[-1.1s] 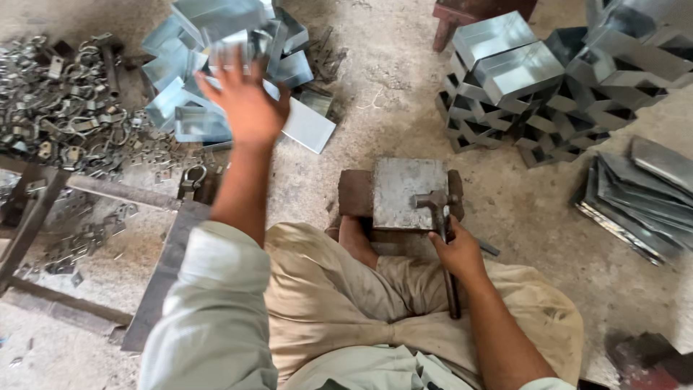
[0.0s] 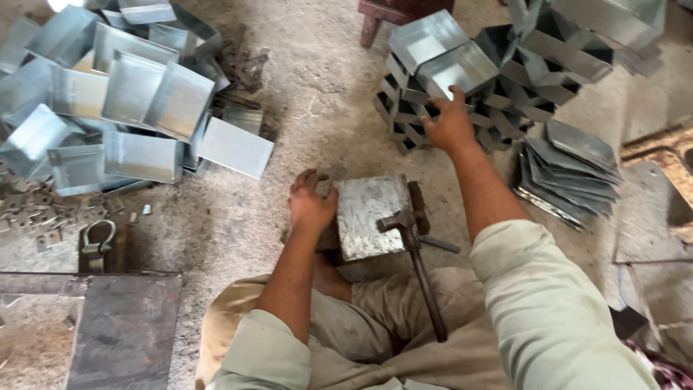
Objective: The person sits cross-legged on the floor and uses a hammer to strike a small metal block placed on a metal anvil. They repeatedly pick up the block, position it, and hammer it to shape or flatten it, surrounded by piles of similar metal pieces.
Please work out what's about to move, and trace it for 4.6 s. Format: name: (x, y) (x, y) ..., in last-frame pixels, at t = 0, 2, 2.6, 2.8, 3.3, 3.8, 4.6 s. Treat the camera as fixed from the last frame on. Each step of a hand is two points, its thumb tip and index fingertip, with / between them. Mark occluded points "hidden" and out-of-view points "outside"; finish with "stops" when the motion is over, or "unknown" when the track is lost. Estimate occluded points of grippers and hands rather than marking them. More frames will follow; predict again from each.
hammer: (418, 263) (450, 229) (625, 221) outside (416, 204) (600, 203) (451, 223)
folded sheet-metal tray: (457, 71) (366, 224) (378, 211) (382, 204) (383, 203) (368, 216) (362, 211)
left hand: (334, 189)/(326, 177) (349, 205)/(351, 201) (352, 205)/(345, 196) (355, 204)/(346, 194) (354, 205)/(342, 187) (346, 203)/(344, 189) (340, 204)/(338, 199)
right hand: (424, 121)/(433, 104) (458, 245)/(474, 214) (574, 254)/(623, 230) (674, 271)/(671, 250) (405, 226)/(412, 197) (556, 234)/(585, 211) (453, 246)/(459, 217)

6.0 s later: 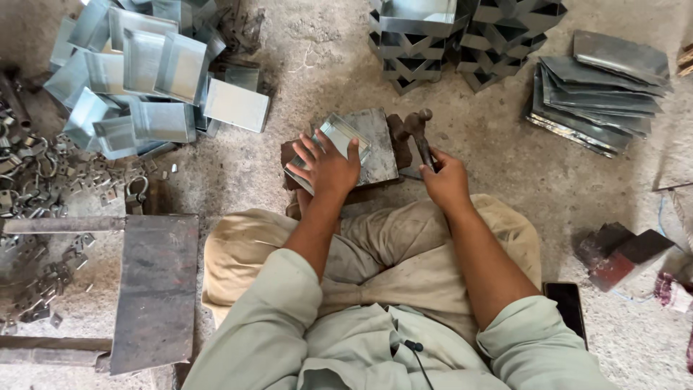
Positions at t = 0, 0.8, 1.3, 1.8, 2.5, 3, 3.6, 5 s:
hammer: (423, 148) (431, 154) (538, 148) (449, 145) (427, 144) (409, 156) (417, 154) (432, 148)
folded sheet-metal tray: (334, 149) (348, 164) (344, 151) (344, 151) (344, 148) (345, 147) (341, 145) (356, 146)
left hand: (359, 145)/(318, 129) (329, 147)/(334, 136) (336, 144)/(346, 135) (336, 146)/(344, 136) (337, 141)/(343, 134) (338, 141)/(343, 132) (332, 145)/(338, 130) (333, 148)/(338, 131)
right hand: (421, 167)/(426, 147) (425, 169)/(432, 152) (492, 165)/(519, 139) (435, 163)/(453, 134) (430, 163)/(441, 140) (420, 166)/(432, 137) (416, 171)/(426, 143) (421, 159)/(441, 131)

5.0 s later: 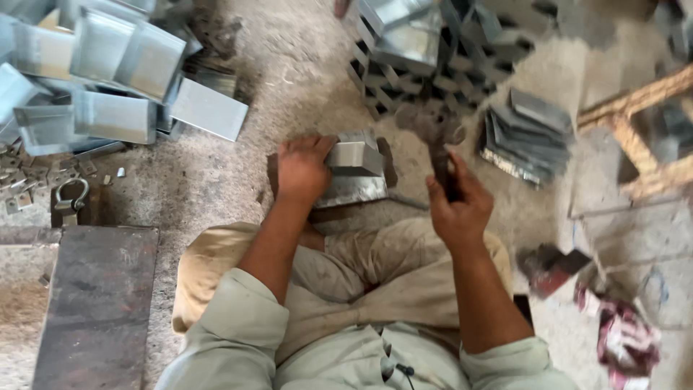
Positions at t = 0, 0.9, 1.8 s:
hammer: (440, 160) (406, 170) (438, 172)
folded sheet-metal tray: (346, 158) (341, 162) (345, 142)
left hand: (323, 159)/(330, 143) (349, 186)/(331, 134) (356, 182)/(317, 117)
right hand: (429, 170)/(449, 146) (409, 187)/(409, 173) (432, 191)/(441, 165)

